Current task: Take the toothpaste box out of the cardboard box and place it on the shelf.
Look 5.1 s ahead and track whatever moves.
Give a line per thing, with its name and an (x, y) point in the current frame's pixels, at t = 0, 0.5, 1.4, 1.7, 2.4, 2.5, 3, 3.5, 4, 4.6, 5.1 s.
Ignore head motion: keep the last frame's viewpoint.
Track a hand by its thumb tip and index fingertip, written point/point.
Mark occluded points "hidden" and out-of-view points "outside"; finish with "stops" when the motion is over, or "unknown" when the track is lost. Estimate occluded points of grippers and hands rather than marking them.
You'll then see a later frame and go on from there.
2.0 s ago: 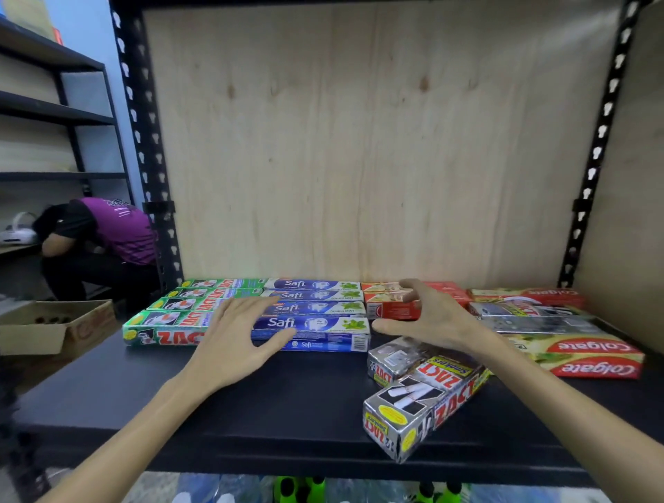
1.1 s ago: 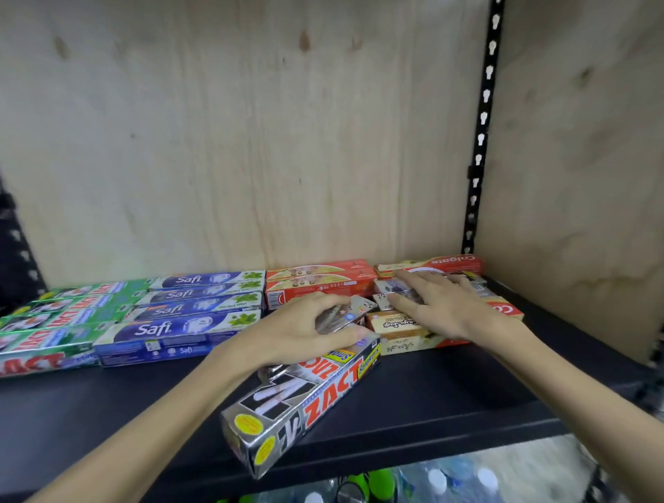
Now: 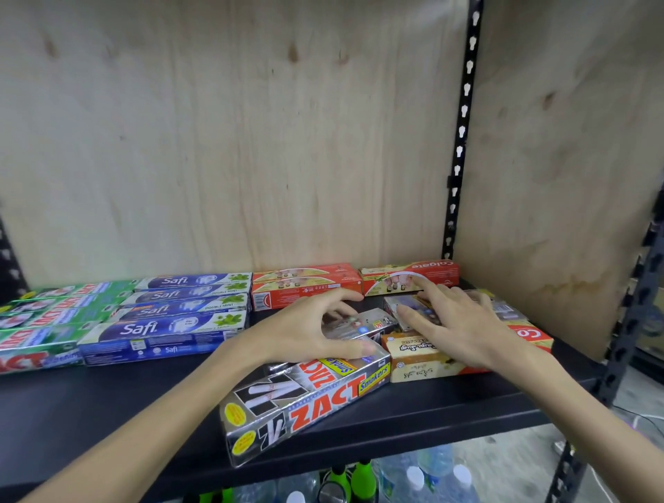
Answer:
red and yellow Colgate toothpaste box: (306, 289) (314, 291) (320, 304) (320, 299) (318, 304) (319, 304) (323, 294) (328, 304) (326, 307) (333, 290) (316, 311)
left hand: (373, 349)/(369, 296) (282, 302)/(278, 279) (297, 289)/(286, 280) (290, 281)/(288, 285) (314, 283)/(303, 252) (314, 283)/(302, 255) (297, 291)/(295, 271) (302, 294)/(279, 293) (315, 281)/(281, 308) (324, 303)/(319, 274) (321, 286)/(314, 275)
right hand: (402, 304)/(411, 275) (339, 290)/(336, 255) (351, 295)/(349, 268) (349, 276)/(354, 268) (345, 276)/(352, 254) (347, 276)/(352, 250) (351, 292)/(352, 264) (344, 277)/(349, 273) (346, 279)/(340, 275) (348, 295)/(345, 246) (349, 277)/(357, 253)

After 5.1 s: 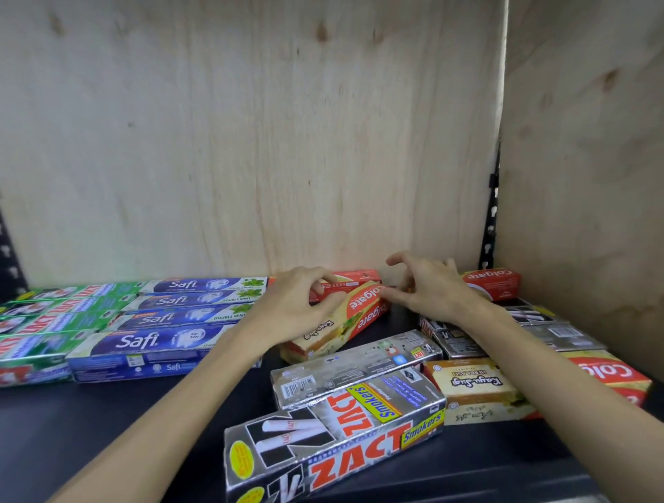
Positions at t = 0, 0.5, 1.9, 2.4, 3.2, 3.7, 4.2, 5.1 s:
red and yellow Colgate toothpaste box: (337, 324) (332, 333) (347, 293) (349, 327) stops
red and yellow Colgate toothpaste box: (340, 279) (340, 279) (340, 279) (340, 279) (338, 290) (338, 283) (330, 259) (325, 242)
left hand: (347, 297)/(338, 283) (305, 298)/(319, 281) (312, 289)/(312, 248) (307, 292)/(296, 293) (292, 264)/(286, 270) (294, 264)/(291, 269) (276, 221)/(272, 239) (322, 231)/(326, 211)
right hand: (378, 286)/(386, 259) (307, 288)/(382, 241) (342, 307)/(338, 211) (363, 281)/(360, 250) (379, 270)/(383, 257) (382, 271)/(379, 261) (354, 286)/(356, 258) (361, 264)/(379, 195)

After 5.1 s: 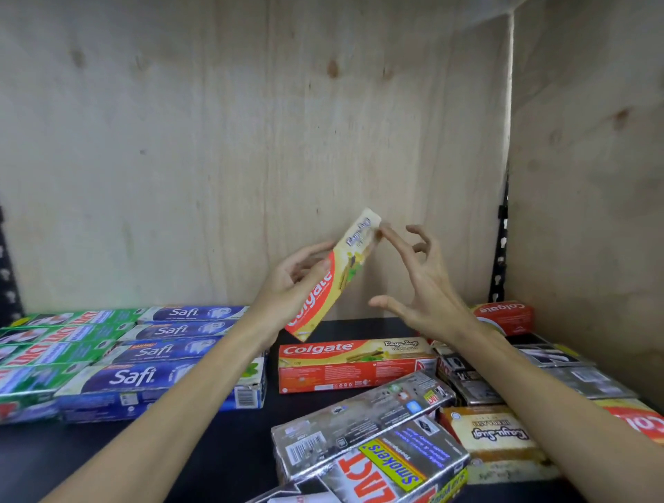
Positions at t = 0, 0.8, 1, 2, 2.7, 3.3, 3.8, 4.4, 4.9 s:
red and yellow Colgate toothpaste box: (356, 363) (356, 363) (356, 363) (356, 363) (337, 332) stops
red and yellow Colgate toothpaste box: (334, 275) (343, 304) (341, 316) (335, 309) (335, 309) (335, 309) (335, 309) hidden hidden
red and yellow Colgate toothpaste box: (498, 317) (498, 317) (498, 317) (498, 317) (498, 317) (498, 317) (470, 324) (390, 309) (382, 304)
left hand: (331, 262)/(335, 241) (319, 330)/(304, 300) (307, 332)/(293, 302) (334, 329)/(329, 323) (318, 335)/(302, 309) (314, 335)/(301, 309) (315, 334)/(302, 309) (363, 307)/(353, 283) (342, 288)/(332, 287)
right hand: (370, 297)/(389, 227) (372, 311)/(381, 277) (371, 318)/(374, 290) (371, 298)/(382, 281) (372, 337)/(373, 292) (383, 313)/(388, 287) (426, 339)/(417, 309) (357, 326)/(354, 281) (347, 327)/(357, 269)

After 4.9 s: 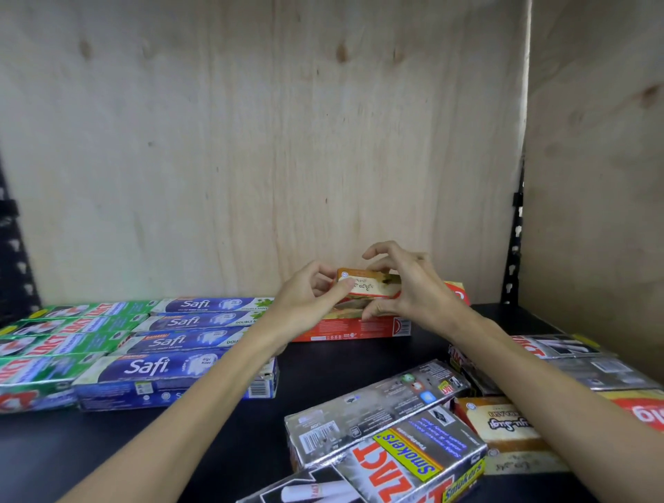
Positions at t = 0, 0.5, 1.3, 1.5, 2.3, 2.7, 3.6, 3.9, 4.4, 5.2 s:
red and yellow Colgate toothpaste box: (399, 289) (350, 287) (350, 291) (349, 290) (360, 288) (361, 257) (359, 293) (359, 297) (358, 334) (359, 346)
left hand: (353, 278)/(342, 278) (304, 285)/(301, 274) (304, 273)/(290, 289) (299, 272)/(282, 279) (366, 307)/(378, 266) (358, 283)/(351, 243) (315, 314)/(312, 284) (309, 302)/(304, 281) (308, 354)/(299, 319) (308, 351)/(306, 325)
right hand: (359, 317)/(368, 259) (396, 303)/(395, 274) (393, 306)/(393, 276) (393, 304)/(396, 279) (400, 267)/(393, 298) (380, 304)/(376, 251) (396, 318)/(399, 283) (399, 320)/(401, 299) (405, 347)/(404, 322) (403, 359)/(397, 311)

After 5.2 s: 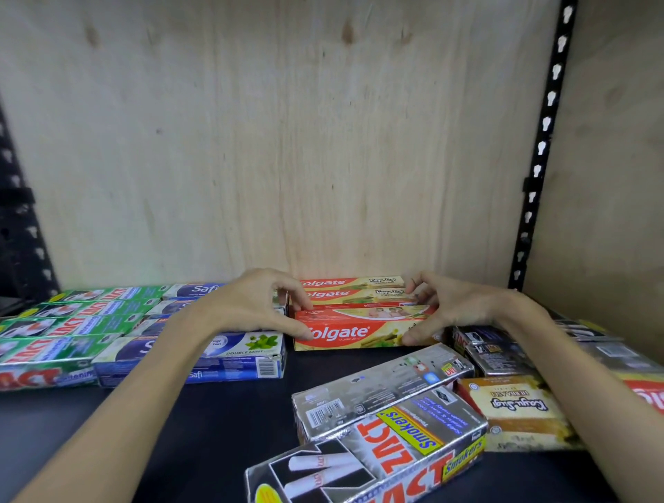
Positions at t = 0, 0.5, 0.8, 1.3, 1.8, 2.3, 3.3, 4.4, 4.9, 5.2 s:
red and yellow Colgate toothpaste box: (562, 413) (562, 413) (562, 413) (562, 413) (562, 413) (562, 413) (562, 413) (562, 413) (572, 408) (505, 424)
silver Zact Smokers toothpaste box: (368, 449) (368, 449) (368, 449) (368, 449) (368, 449) (368, 449) (368, 449) (368, 449) (354, 446) (244, 447)
silver toothpaste box with barcode: (381, 390) (381, 390) (381, 390) (381, 390) (381, 390) (381, 390) (381, 390) (381, 390) (371, 391) (271, 395)
left hand: (315, 334)/(313, 309) (306, 305)/(305, 310) (310, 301)/(301, 297) (320, 326)/(308, 289) (313, 325)/(306, 303) (309, 301)/(310, 299) (319, 334)/(316, 291) (292, 406)/(311, 407) outside/(345, 436) outside/(224, 448)
right hand: (408, 343)/(403, 296) (399, 309)/(403, 292) (405, 330)/(406, 301) (405, 329)/(408, 292) (399, 326)/(406, 293) (401, 306)/(412, 305) (400, 324)/(398, 287) (543, 384)/(516, 375) (541, 454)/(513, 382) (462, 483)/(446, 399)

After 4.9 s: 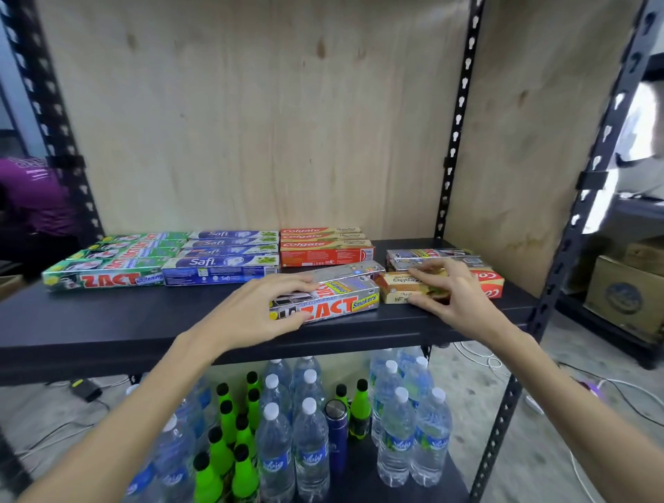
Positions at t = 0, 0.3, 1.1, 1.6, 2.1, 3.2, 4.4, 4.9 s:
red and yellow Colgate toothpaste box: (440, 286) (402, 292) (299, 297) (323, 294) (326, 293) (335, 290) (339, 305) (317, 305)
silver Zact Smokers toothpaste box: (323, 303) (263, 303) (156, 308) (147, 309) stops
silver toothpaste box with barcode: (332, 275) (277, 277) (171, 280) (172, 286) stops
left hand: (307, 315)/(317, 286) (243, 321)/(257, 294) (147, 320)/(164, 285) (285, 301)/(278, 278) (307, 308)/(292, 273) (317, 285)/(308, 279) (339, 318)/(325, 286) (330, 337)/(323, 304)
right hand: (410, 294)/(409, 272) (372, 304)/(371, 277) (267, 311)/(284, 271) (360, 307)/(362, 276) (357, 306)/(365, 273) (365, 313)/(365, 278) (328, 353)/(357, 303) (292, 378)/(337, 301)

